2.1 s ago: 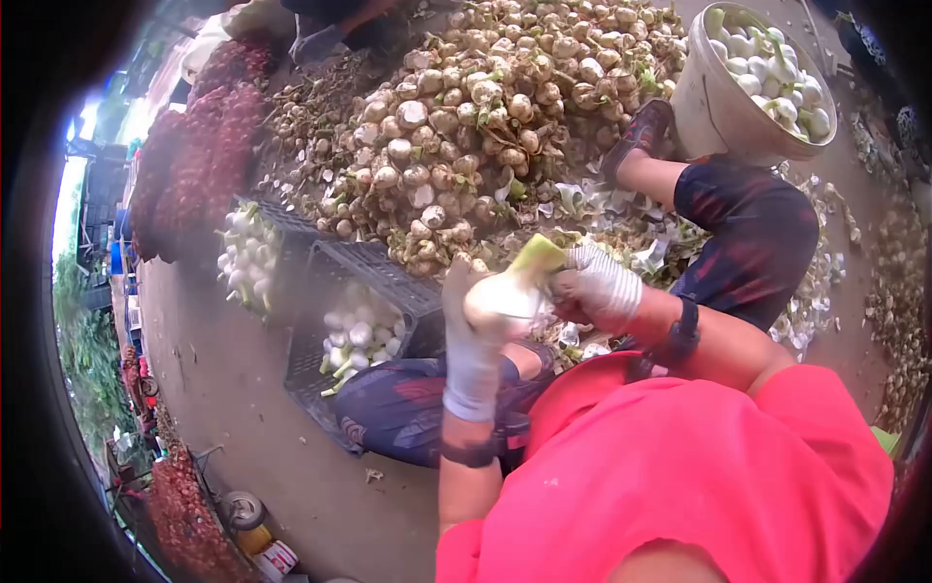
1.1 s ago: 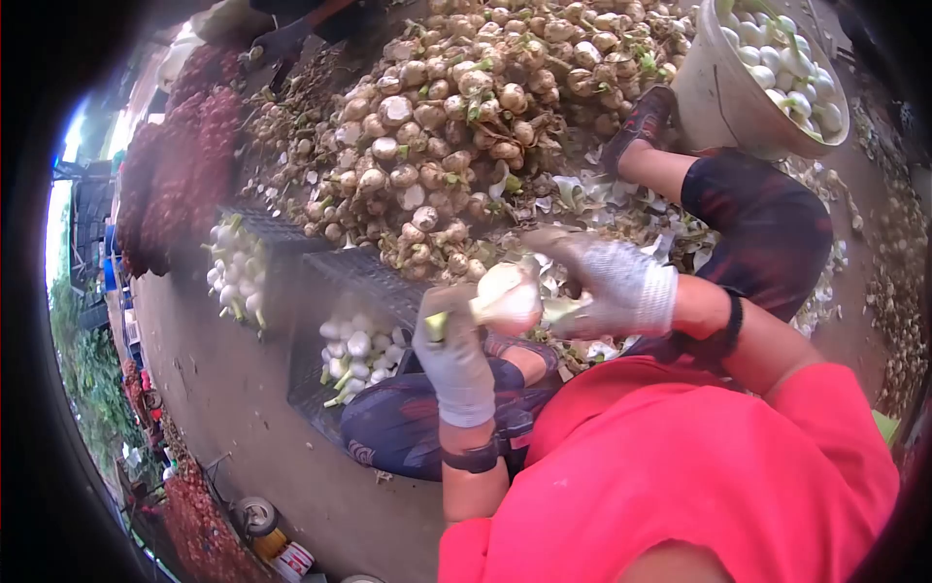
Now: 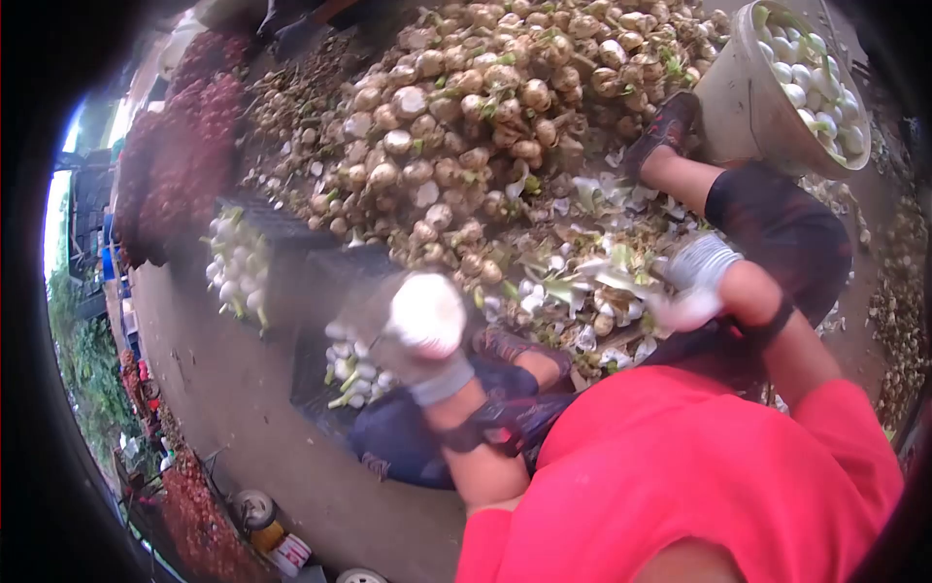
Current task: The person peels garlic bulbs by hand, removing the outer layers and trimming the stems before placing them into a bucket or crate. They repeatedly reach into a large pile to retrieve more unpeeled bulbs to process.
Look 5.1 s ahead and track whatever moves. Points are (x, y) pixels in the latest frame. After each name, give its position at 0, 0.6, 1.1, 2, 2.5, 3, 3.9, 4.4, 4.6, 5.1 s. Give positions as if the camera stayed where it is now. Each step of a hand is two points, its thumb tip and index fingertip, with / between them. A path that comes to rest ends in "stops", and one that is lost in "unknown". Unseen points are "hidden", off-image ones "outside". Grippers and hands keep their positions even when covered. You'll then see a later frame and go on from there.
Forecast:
garlic bulb: (427, 313) (322, 356) stops
garlic bulb: hidden (544, 191) (583, 329) (580, 346) (518, 320) (543, 318) (315, 320) hidden hidden hidden
garlic bulb: hidden hidden hidden hidden hidden hidden hidden (517, 229) (527, 292) (595, 369)
left hand: (351, 314)/(379, 293) (510, 243)/(505, 227) (594, 347)/(583, 298) (554, 325)/(556, 326) (469, 331)/(483, 312) (557, 335)/(553, 328) (348, 379)/(331, 376) (490, 265)/(498, 251) (550, 298)/(507, 260) (600, 385)/(593, 334)
right hand: (663, 297)/(657, 276) (556, 207)/(538, 172) (597, 296)/(592, 317) (606, 350)/(601, 340) (684, 308)/(684, 277) (577, 329)/(582, 312) (545, 170)/(555, 133) (527, 237)/(525, 219) (569, 285)/(555, 248) (624, 354)/(618, 362)

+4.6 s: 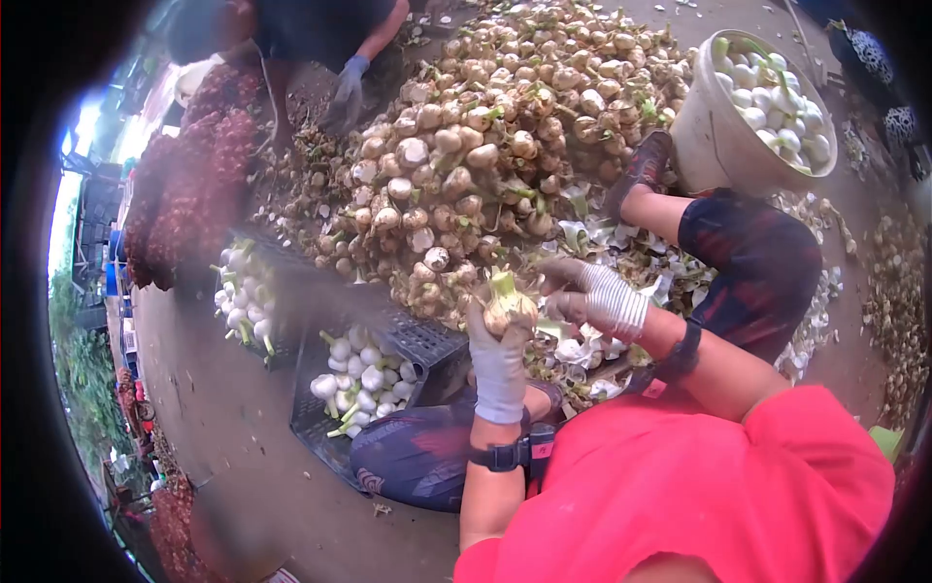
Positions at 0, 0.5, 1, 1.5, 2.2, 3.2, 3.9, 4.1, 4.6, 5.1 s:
garlic bulb: (510, 313) (568, 374) (564, 348) (544, 361) (542, 336) (535, 337) (329, 405) (343, 384) hidden hidden
garlic bulb: hidden hidden hidden hidden hidden hidden hidden hidden (543, 182) (525, 296)
left hand: (529, 317)/(493, 287) (577, 393)/(561, 338) (550, 377)/(524, 320) (474, 368)/(524, 315) (564, 334)/(539, 310) (491, 335)/(535, 314) (319, 396)/(321, 375) (427, 399)/(386, 369) (530, 302)/(509, 278) (546, 316)/(504, 269)
right hand: (545, 304)/(533, 274) (594, 360)/(590, 369) (605, 376)/(593, 385) (630, 347)/(607, 359) (566, 354)/(567, 344) (555, 389)/(554, 381) (734, 314)/(734, 319) (669, 323)/(685, 304) (529, 234)/(528, 194) (557, 261)/(544, 265)

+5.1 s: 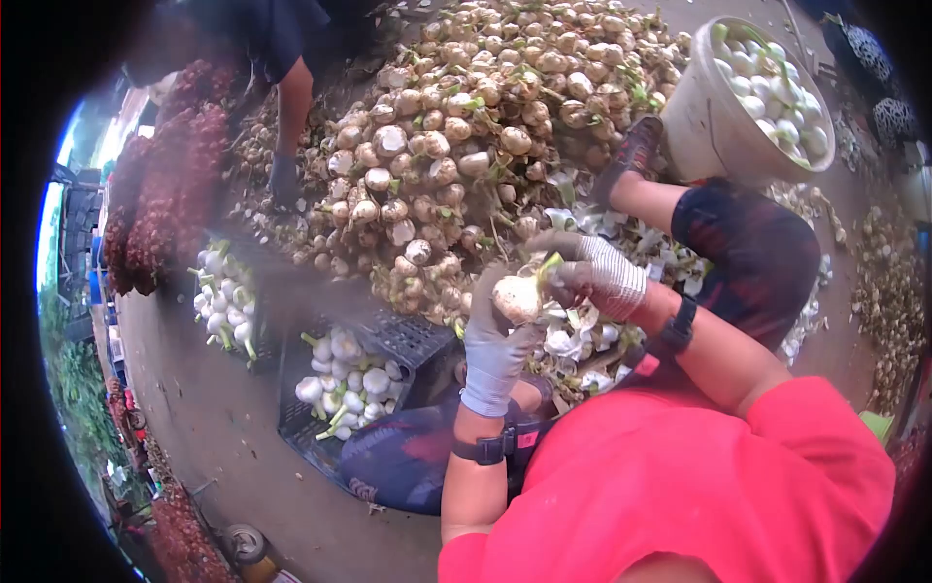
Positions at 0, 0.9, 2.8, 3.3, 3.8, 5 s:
garlic bulb: (517, 297) (573, 384) (345, 372) hidden hidden hidden
garlic bulb: hidden hidden hidden (546, 215) (559, 369) (585, 357)
left hand: (539, 317)/(493, 268) (581, 385)/(582, 371) (336, 408)/(316, 395) (495, 312)/(485, 297) (583, 378)/(539, 340) (555, 382)/(535, 348)
right hand: (551, 259)/(536, 263) (608, 356)/(613, 372) (662, 260)/(645, 227) (537, 238)/(536, 223) (575, 344)/(566, 350) (605, 349)/(590, 338)

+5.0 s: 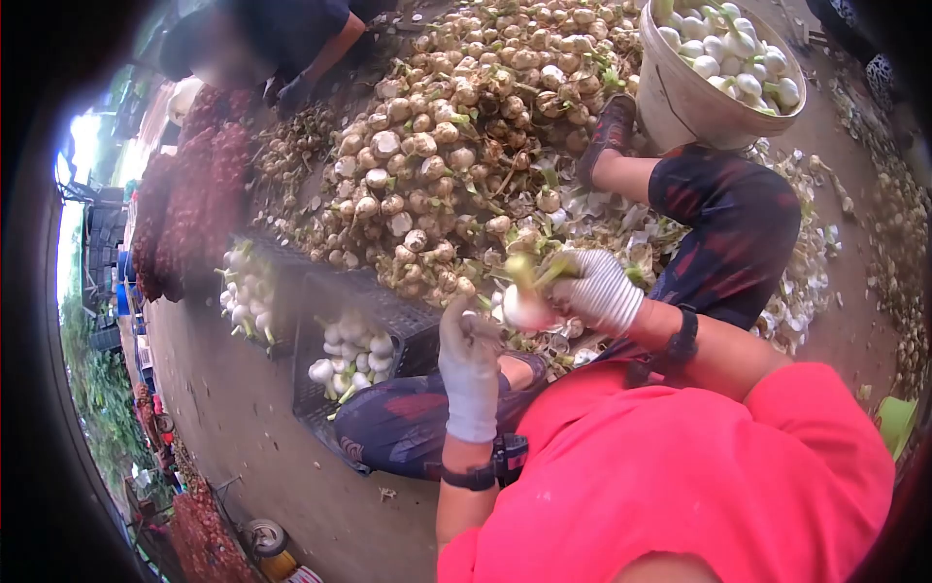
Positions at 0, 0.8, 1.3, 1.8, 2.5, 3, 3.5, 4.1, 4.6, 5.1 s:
garlic bulb: (527, 305) (522, 302) (521, 301) (507, 302) (510, 339) (450, 345) (500, 341) (304, 362) hidden hidden
garlic bulb: hidden hidden hidden hidden hidden hidden hidden hidden (463, 224) (503, 350)
left hand: (491, 323)/(484, 298) (521, 301)/(500, 299) (503, 274)/(509, 284) (515, 308)/(506, 290) (505, 333)/(499, 298) (399, 342)/(423, 320) (508, 331)/(496, 321) (294, 355)/(283, 341) (432, 265)/(449, 252) (537, 354)/(490, 314)
right hand: (545, 296)/(532, 287) (574, 254)/(562, 241) (525, 290)/(527, 281) (517, 285)/(518, 283) (525, 311)/(510, 311) (582, 281)/(568, 241) (516, 343)/(516, 329) (534, 261)/(518, 237) (471, 231)/(462, 212) (512, 317)/(516, 332)

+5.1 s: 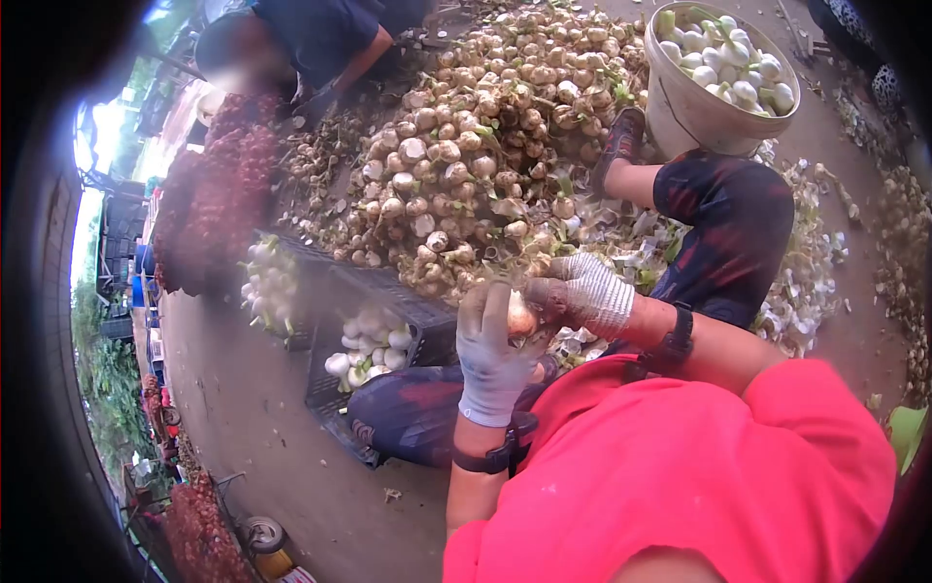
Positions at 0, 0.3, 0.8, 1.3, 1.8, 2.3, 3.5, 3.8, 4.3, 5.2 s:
garlic bulb: (515, 316) (529, 330) (520, 304) (405, 356) hidden hidden hidden hidden hidden hidden
garlic bulb: (562, 207) (562, 207) (562, 207) (562, 207) (559, 203) (501, 287) (522, 344) (449, 308) (518, 336) (496, 285)
left hand: (547, 326)/(506, 280) (552, 338)/(524, 296) (506, 305)/(500, 296) (370, 379)/(362, 357) (466, 290)/(456, 268) (517, 307)/(481, 265) (518, 319)/(526, 321) (398, 311)/(423, 296) (472, 297)/(490, 289) (453, 288)/(477, 277)
right hand: (525, 283)/(528, 301) (549, 311)/(550, 322) (536, 327)/(532, 333) (590, 321)/(590, 317) (556, 207)/(556, 198) (517, 241)/(511, 249) (563, 280)/(570, 273) (688, 333)/(672, 343) (557, 312)/(546, 303) (568, 263)/(576, 247)

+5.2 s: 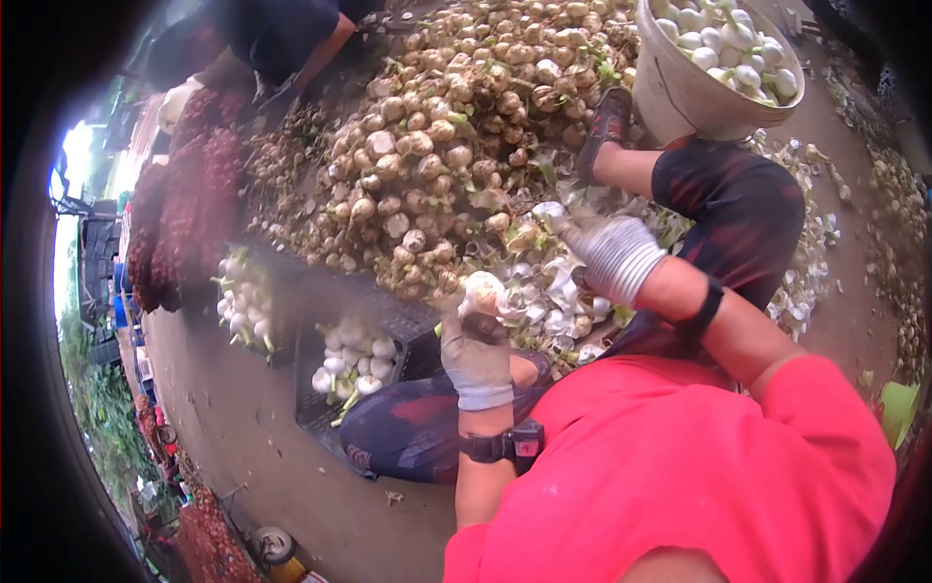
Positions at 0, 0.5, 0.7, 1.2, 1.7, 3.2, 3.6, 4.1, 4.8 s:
garlic bulb: (484, 294) (488, 260) (491, 275) (724, 112) hidden hidden hidden hidden hidden
garlic bulb: hidden hidden hidden hidden hidden (502, 300) (515, 331) (531, 351) (511, 321)
left hand: (437, 308)/(463, 293) (486, 282)/(482, 274) (479, 285)/(484, 278) (594, 233)/(572, 194) (592, 345)/(570, 329) (519, 293)/(502, 270) (547, 340)/(488, 289) (549, 350)/(518, 294) (446, 316)/(482, 279)
right hand: (567, 280)/(573, 259) (508, 273)/(517, 271) (535, 248)/(542, 243) (690, 170)/(676, 109) (570, 346)/(544, 308) (531, 302)/(515, 248) (524, 316)/(525, 316) (546, 323)/(541, 332) (571, 266)/(562, 279)

